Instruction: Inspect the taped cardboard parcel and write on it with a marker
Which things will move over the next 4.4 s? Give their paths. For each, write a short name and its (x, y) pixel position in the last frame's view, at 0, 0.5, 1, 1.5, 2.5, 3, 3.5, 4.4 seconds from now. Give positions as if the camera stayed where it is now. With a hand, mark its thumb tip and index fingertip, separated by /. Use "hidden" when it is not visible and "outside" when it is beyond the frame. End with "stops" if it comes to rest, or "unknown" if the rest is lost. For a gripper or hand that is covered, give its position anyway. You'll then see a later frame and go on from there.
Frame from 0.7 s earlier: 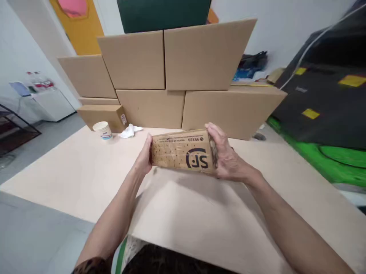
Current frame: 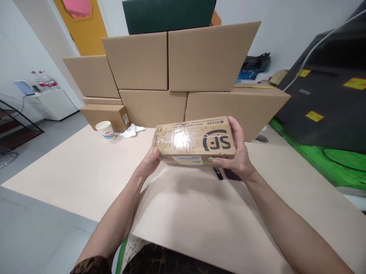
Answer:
taped cardboard parcel: (193, 142) (187, 152) (184, 141) (190, 142) (187, 141) (184, 140) stops
black marker: (218, 172) (218, 172) (218, 172) (218, 172) (218, 172) (218, 172) (218, 172) (265, 149)
left hand: (159, 148)/(168, 134) (162, 143)/(165, 134) (155, 134)/(165, 132) (164, 143)/(163, 130) (173, 162)/(156, 127) (173, 160)/(157, 126) (174, 159)/(152, 123) (174, 160)/(154, 125)
right hand: (210, 160)/(225, 116) (214, 145)/(214, 124) (209, 141)/(203, 134) (214, 135)/(204, 136) (204, 151)/(204, 137) (210, 150)/(205, 135) (216, 156)/(207, 155) (239, 141)/(234, 144)

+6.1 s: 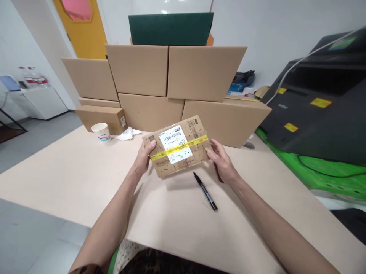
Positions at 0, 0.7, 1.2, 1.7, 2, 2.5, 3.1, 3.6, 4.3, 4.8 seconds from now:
taped cardboard parcel: (178, 147) (182, 151) (186, 148) (181, 151) (177, 148) (185, 147) (187, 155) (186, 143) (191, 142) (184, 149)
black marker: (206, 191) (206, 191) (206, 191) (206, 191) (215, 189) (218, 181) stops
left hand: (157, 141)/(158, 136) (163, 146)/(160, 137) (171, 165)/(155, 130) (168, 155)/(156, 133) (166, 153)/(154, 132) (163, 156)/(158, 131) (148, 138)/(160, 138) (159, 147)/(160, 131) (150, 142)/(159, 131) (153, 143)/(153, 142)
right hand: (207, 151)/(206, 141) (207, 153)/(202, 144) (207, 157)/(204, 143) (206, 161)/(204, 145) (208, 184)/(202, 175) (217, 140)/(204, 145) (224, 150)/(215, 143) (225, 150)/(214, 142) (227, 144)/(214, 142) (228, 145)/(215, 147)

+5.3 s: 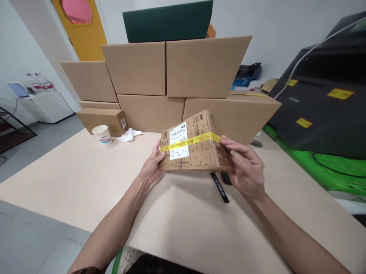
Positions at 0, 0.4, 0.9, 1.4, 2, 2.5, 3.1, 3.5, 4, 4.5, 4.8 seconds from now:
taped cardboard parcel: (193, 143) (198, 153) (174, 153) (173, 151) (186, 152) (184, 139) (187, 138) (182, 142) (198, 138) (199, 143) (190, 152)
left hand: (167, 151)/(162, 138) (168, 152)/(166, 139) (148, 140)/(170, 142) (164, 155)/(162, 138) (188, 180)/(191, 157) (178, 165)/(168, 137) (184, 179)/(178, 146) (181, 163)/(171, 139) (181, 173)/(182, 154) (175, 164)/(173, 143) (167, 158)/(171, 144)
right hand: (233, 153)/(229, 146) (216, 165)/(243, 130) (190, 183)/(183, 172) (195, 180)/(186, 167) (213, 155)/(196, 149) (193, 176)/(198, 151) (203, 164)/(203, 142) (194, 174)/(197, 150) (238, 149)/(213, 139) (220, 159)/(210, 150) (213, 165)/(209, 154)

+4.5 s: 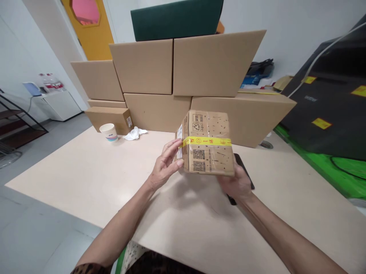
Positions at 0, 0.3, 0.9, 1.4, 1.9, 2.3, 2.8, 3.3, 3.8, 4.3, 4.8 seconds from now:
taped cardboard parcel: (206, 143) (197, 151) (195, 146) (195, 148) (196, 147) (193, 146) (194, 151) (203, 151) (203, 156) (194, 148) (182, 142)
black marker: (232, 199) (232, 199) (232, 199) (232, 199) (232, 199) (232, 199) (232, 199) (232, 199) (232, 199) (232, 199) (217, 172)
left hand: (181, 163)/(180, 142) (173, 157)/(177, 143) (171, 150)/(177, 150) (181, 159)/(179, 140) (181, 160)/(177, 138) (182, 157)/(180, 142) (171, 155)/(179, 143) (180, 167)/(181, 143) (192, 173)/(185, 143) (193, 175)/(170, 138) (178, 163)/(171, 131)
right hand: (228, 159)/(217, 150) (220, 165)/(216, 154) (209, 164)/(210, 145) (216, 164)/(211, 145) (204, 174)/(211, 147) (206, 170)/(205, 154) (202, 189)/(208, 165) (210, 194)/(222, 170) (206, 185)/(217, 156) (194, 199)/(199, 170) (221, 179)/(215, 169)

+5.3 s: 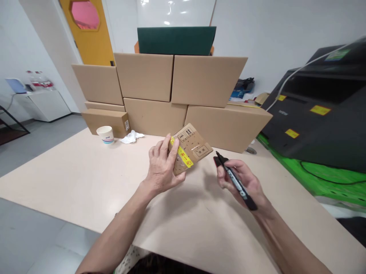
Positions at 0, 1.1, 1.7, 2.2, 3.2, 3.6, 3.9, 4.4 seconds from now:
taped cardboard parcel: (189, 148) (195, 151) (183, 145) (191, 150) (179, 146) (199, 161) (193, 161) (195, 158)
black marker: (236, 181) (250, 213) (209, 188) (217, 188) stops
left hand: (180, 169)/(179, 138) (184, 170)/(188, 141) (181, 166)/(174, 138) (191, 170)/(180, 146) (162, 145)/(167, 132) (194, 188)/(182, 141) (183, 162)/(175, 138) (180, 163)/(178, 139)
right hand: (227, 182)/(224, 167) (222, 189)/(218, 190) (214, 186)/(200, 183) (210, 153)/(196, 152) (193, 190)/(197, 157) (215, 155)/(211, 143) (217, 153)/(206, 144) (208, 158)/(203, 144)

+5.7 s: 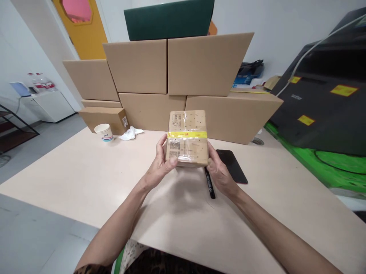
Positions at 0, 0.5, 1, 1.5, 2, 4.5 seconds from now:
taped cardboard parcel: (188, 139) (179, 152) (191, 150) (190, 148) (183, 160) (201, 161)
left hand: (175, 160)/(168, 132) (172, 147)/(169, 135) (176, 153)/(178, 144) (178, 188)/(179, 136) (153, 138)/(162, 131) (189, 160)/(166, 138)
right hand: (207, 160)/(201, 139) (216, 152)/(202, 140) (199, 160)/(199, 140) (220, 145)/(207, 139) (202, 182)/(196, 146) (216, 152)/(194, 152)

